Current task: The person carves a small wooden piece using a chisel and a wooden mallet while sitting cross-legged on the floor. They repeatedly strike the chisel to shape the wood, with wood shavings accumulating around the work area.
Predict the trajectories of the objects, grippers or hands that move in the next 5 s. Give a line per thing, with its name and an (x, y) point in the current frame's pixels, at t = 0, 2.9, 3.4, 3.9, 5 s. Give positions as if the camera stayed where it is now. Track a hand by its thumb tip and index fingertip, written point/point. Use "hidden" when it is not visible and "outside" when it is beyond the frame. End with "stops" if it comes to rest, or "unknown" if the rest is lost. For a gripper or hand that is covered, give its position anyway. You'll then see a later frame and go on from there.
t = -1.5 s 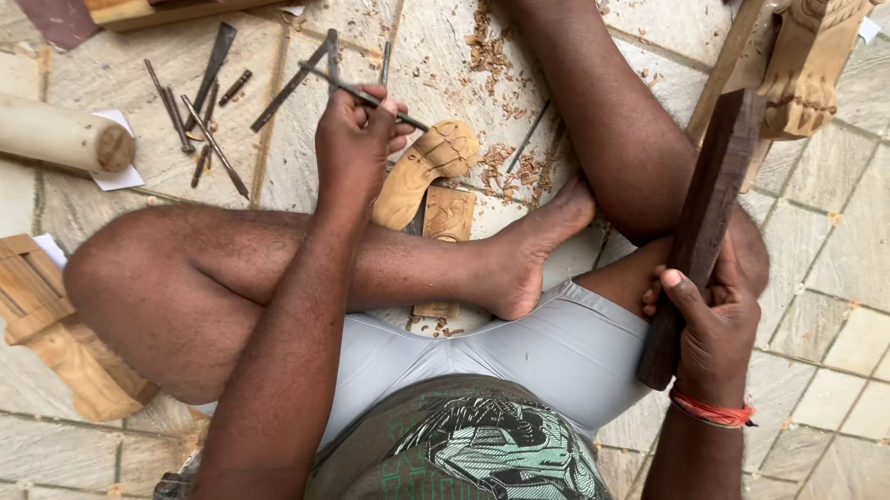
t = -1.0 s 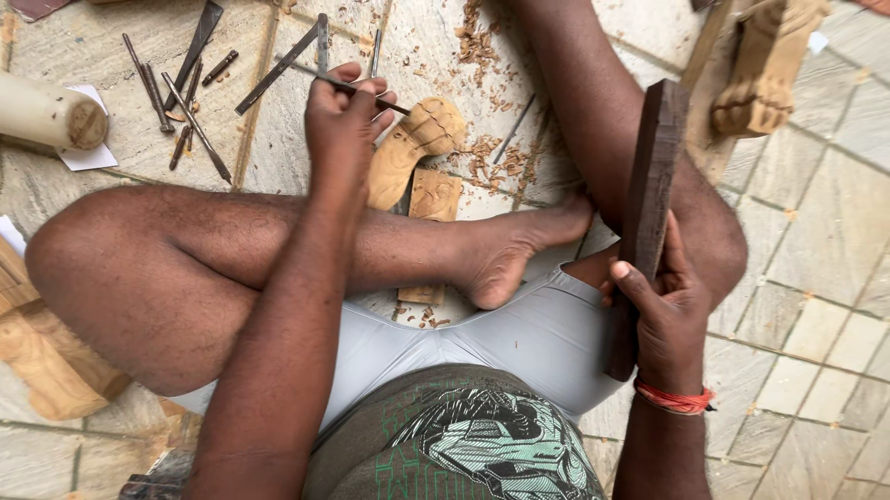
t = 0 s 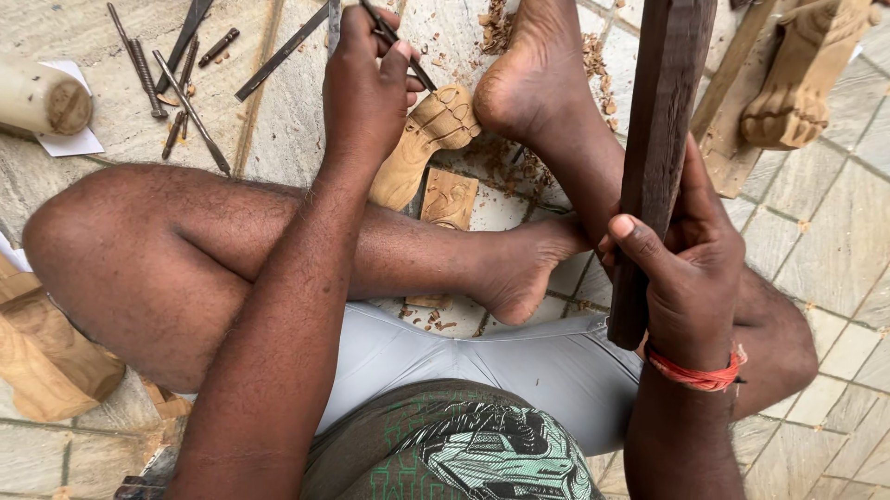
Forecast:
thin metal chisel: (396, 42) (415, 58) (430, 64) (450, 62) (461, 79)
left hand: (401, 42)/(389, 23) (588, 306)/(633, 251) (589, 314)/(641, 246) (586, 315)/(636, 239) (586, 325)/(639, 229)

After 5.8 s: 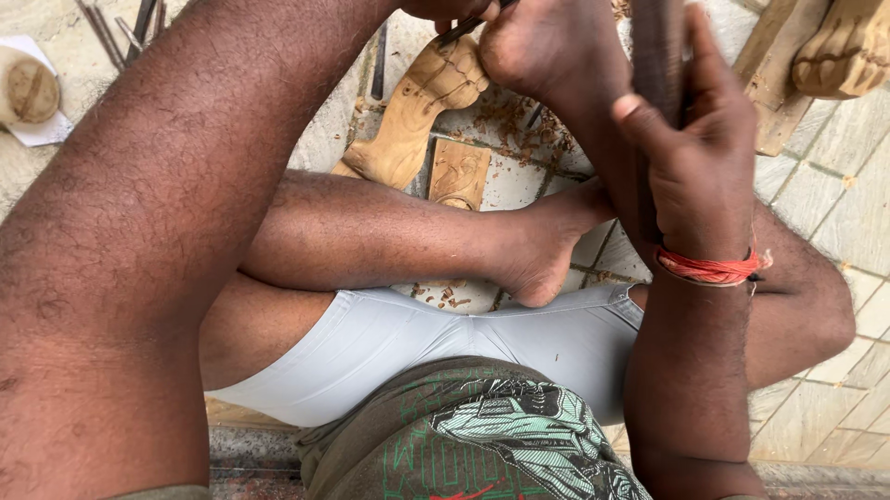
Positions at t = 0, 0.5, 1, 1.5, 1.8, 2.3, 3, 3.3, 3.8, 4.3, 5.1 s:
dark wooden mallet stick: (658, 76) (659, 39) (659, 24) (641, 76) (657, 76) (677, 74) (633, 86) (678, 111) (723, 117) (728, 127) (716, 103)
carved wooden paw-shaped leg: (414, 108) (414, 108) (414, 108) (414, 108) (414, 108) (414, 108) (414, 108) (414, 108) (414, 108) (414, 108) outside
thin metal chisel: (463, 28) (459, 27) (458, 26) (456, 25) (464, 32) (475, 38) (479, 36) (473, 30) (485, 35) (358, 64) (349, 88)
left hand: (601, 314)/(666, 194) (629, 278)/(650, 177) (610, 305)/(669, 185) (599, 309)/(660, 191) (599, 313)/(660, 190) (597, 313)/(660, 187) (599, 300)/(658, 181) (586, 299)/(647, 186) (441, 115)/(431, 54) (329, 79)/(313, 68) (443, 44)/(488, 26)
right hand: (616, 100)/(681, 0) (625, 87)/(661, 12) (644, 49)/(665, 40) (609, 112)/(672, 12) (621, 105)/(680, 10) (643, 82)/(688, 12) (608, 113)/(674, 36) (649, 143)/(703, 75) (712, 142)/(712, 97) (726, 141)/(715, 111) (712, 120)/(714, 79)

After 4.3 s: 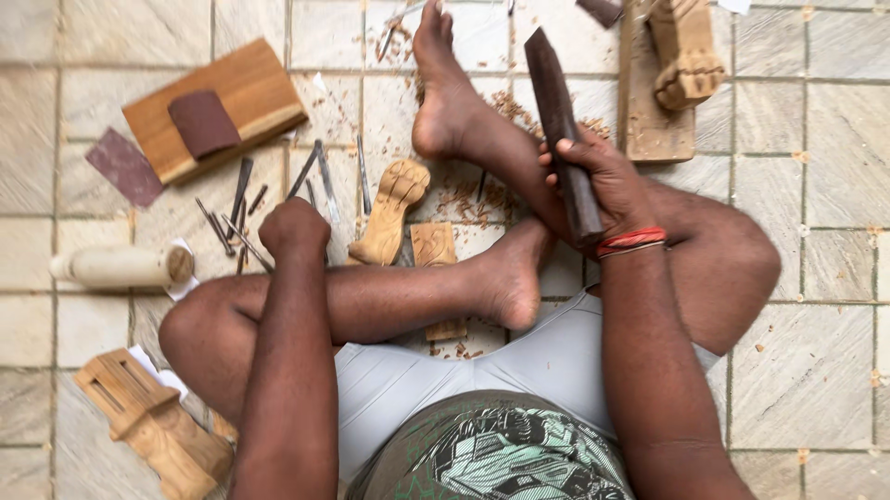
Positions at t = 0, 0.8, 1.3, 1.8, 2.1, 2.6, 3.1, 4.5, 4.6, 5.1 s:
dark wooden mallet stick: (562, 136) (560, 127) (553, 98) (534, 89) (530, 96) (512, 106) (542, 113) (546, 150) (546, 154) (535, 176)
carved wooden paw-shaped leg: (389, 211) (378, 138) (374, 134) (366, 134) (393, 120) (407, 176) (383, 194) stops
thin metal chisel: (310, 194) (272, 196) (234, 197) stops
dark metal gouge chisel: (363, 174) (363, 174) (363, 174) (363, 174) (363, 174) (363, 174) (363, 174) (363, 174) (349, 181) (367, 223)
left hand: (325, 218)/(317, 217) (378, 171)/(401, 150) (367, 163)/(385, 134) (434, 200)/(371, 169) (431, 192)/(391, 146) (407, 210)/(424, 168) (312, 227)/(314, 223) (353, 195)/(336, 183) (352, 198)/(344, 191) (371, 216)/(366, 213)
right hand: (562, 144)/(551, 131) (559, 137)/(553, 114) (561, 122)/(549, 100) (539, 122)/(537, 93) (517, 148)/(523, 92) (505, 178)/(503, 126) (533, 166)/(531, 126) (560, 139)/(534, 157) (559, 139)/(532, 159) (544, 148)/(526, 169)

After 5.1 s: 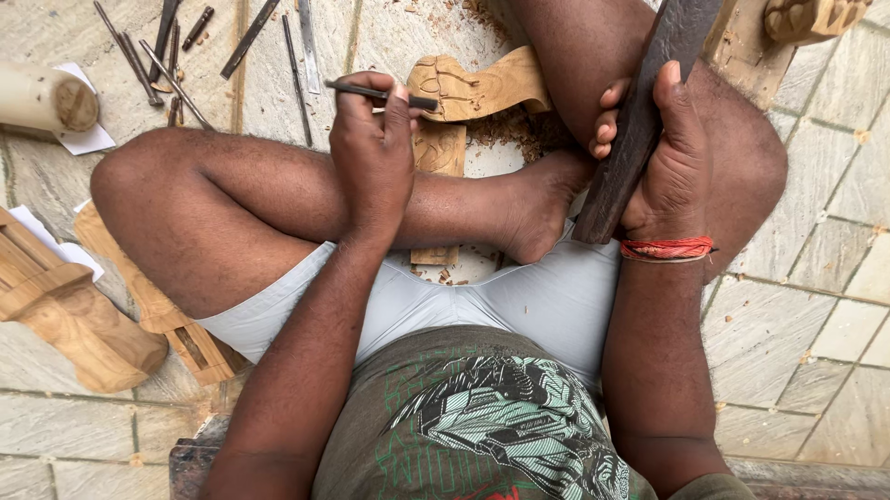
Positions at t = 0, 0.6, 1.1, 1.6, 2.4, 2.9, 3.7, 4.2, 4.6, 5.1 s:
dark wooden mallet stick: (648, 104) (619, 100) (453, 57) (503, 91) (647, 109) (645, 114) (655, 105) (646, 105) (650, 94) (647, 93)
dark metal gouge chisel: (381, 94) (379, 97) (393, 92) (394, 96) (396, 103) (413, 98) (368, 37) (419, 78) (394, 78) (398, 79)
left hand: (398, 90)/(389, 84) (394, 95)/(385, 86) (414, 108)/(403, 106) (429, 126)/(408, 112) (409, 102)/(405, 96) (419, 103)/(411, 96) (355, 40)/(349, 20) (416, 83)/(418, 75) (403, 78)/(397, 74) (413, 86)/(402, 76)
right hand: (684, 69)/(636, 89) (651, 76)/(622, 59) (505, 139)/(518, 21) (504, 108)/(455, 48) (695, 55)/(667, 60) (682, 63)/(657, 49) (686, 66)/(662, 52) (675, 66)/(655, 35) (670, 68)/(654, 29) (664, 72)/(651, 30)

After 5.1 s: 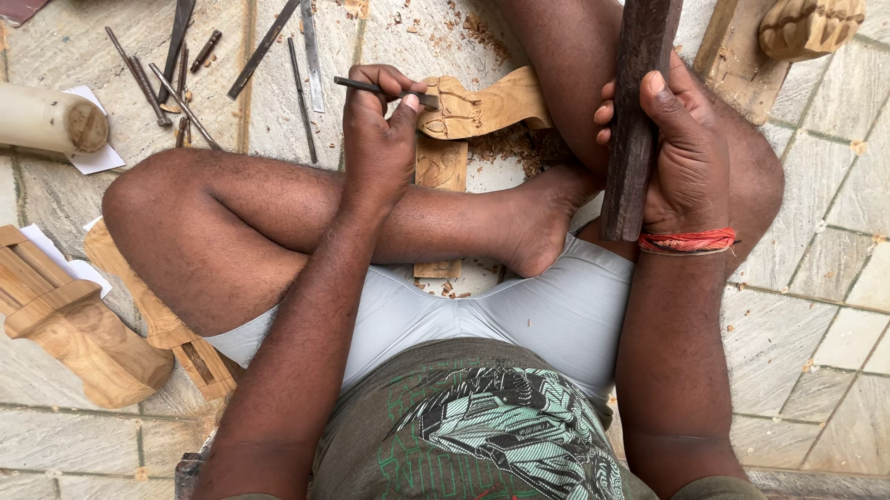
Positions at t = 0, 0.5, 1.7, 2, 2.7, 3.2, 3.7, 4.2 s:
dark wooden mallet stick: (638, 97) (631, 97) (633, 105) (635, 106) (631, 108) (628, 91) (458, 61) (619, 120)
dark metal gouge chisel: (385, 92) (401, 92) (381, 60) (388, 71) (389, 69) (423, 63) (417, 70) (411, 77)
left hand: (411, 96)/(399, 87) (421, 95)/(416, 90) (407, 62)/(399, 56) (417, 80)/(405, 69) (420, 73)/(408, 76) (432, 82)/(430, 72) (427, 96)/(435, 64) (436, 95)/(428, 80)
right hand: (653, 76)/(641, 35) (649, 70)/(639, 26) (645, 78)/(643, 25) (647, 78)/(648, 24) (645, 80)/(647, 25) (551, 146)/(667, 48) (500, 166)/(552, 65) (601, 134)/(656, 69)

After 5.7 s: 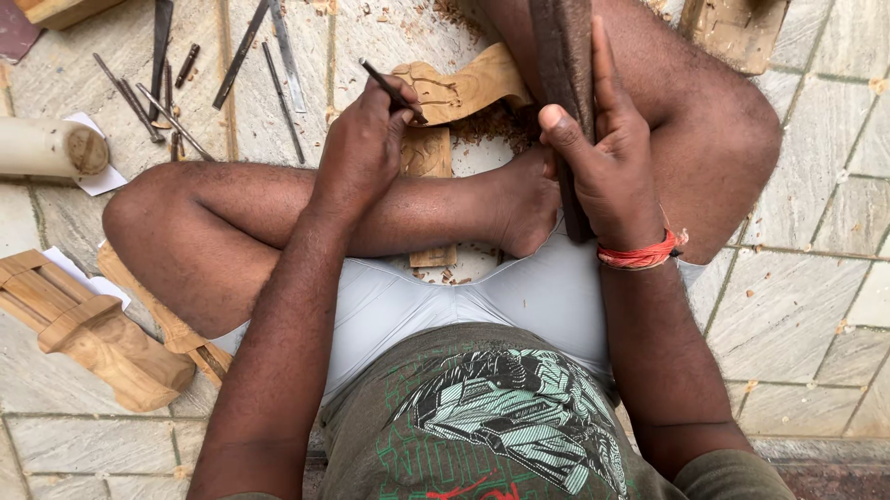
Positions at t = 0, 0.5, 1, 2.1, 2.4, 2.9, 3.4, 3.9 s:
dark wooden mallet stick: (567, 83) (592, 77) (600, 73) (586, 87) (581, 85) (498, 68) (418, 81) (547, 80)
dark metal gouge chisel: (392, 90) (341, 55) (315, 30) (383, 97) (384, 97) (406, 104) (444, 128) (481, 152)
left hand: (405, 109)/(404, 89) (367, 86)/(369, 88) (327, 57)/(319, 64) (403, 93)/(395, 85) (404, 96)/(397, 87) (423, 118)/(418, 103) (422, 129)/(415, 126) (447, 140)/(452, 134)
right hand: (542, 117)/(603, 30) (562, 99)/(618, 23) (572, 95)/(613, 25) (557, 100)/(616, 26) (554, 103)/(614, 32) (490, 174)/(561, 73) (457, 183)/(495, 88) (518, 150)/(589, 60)

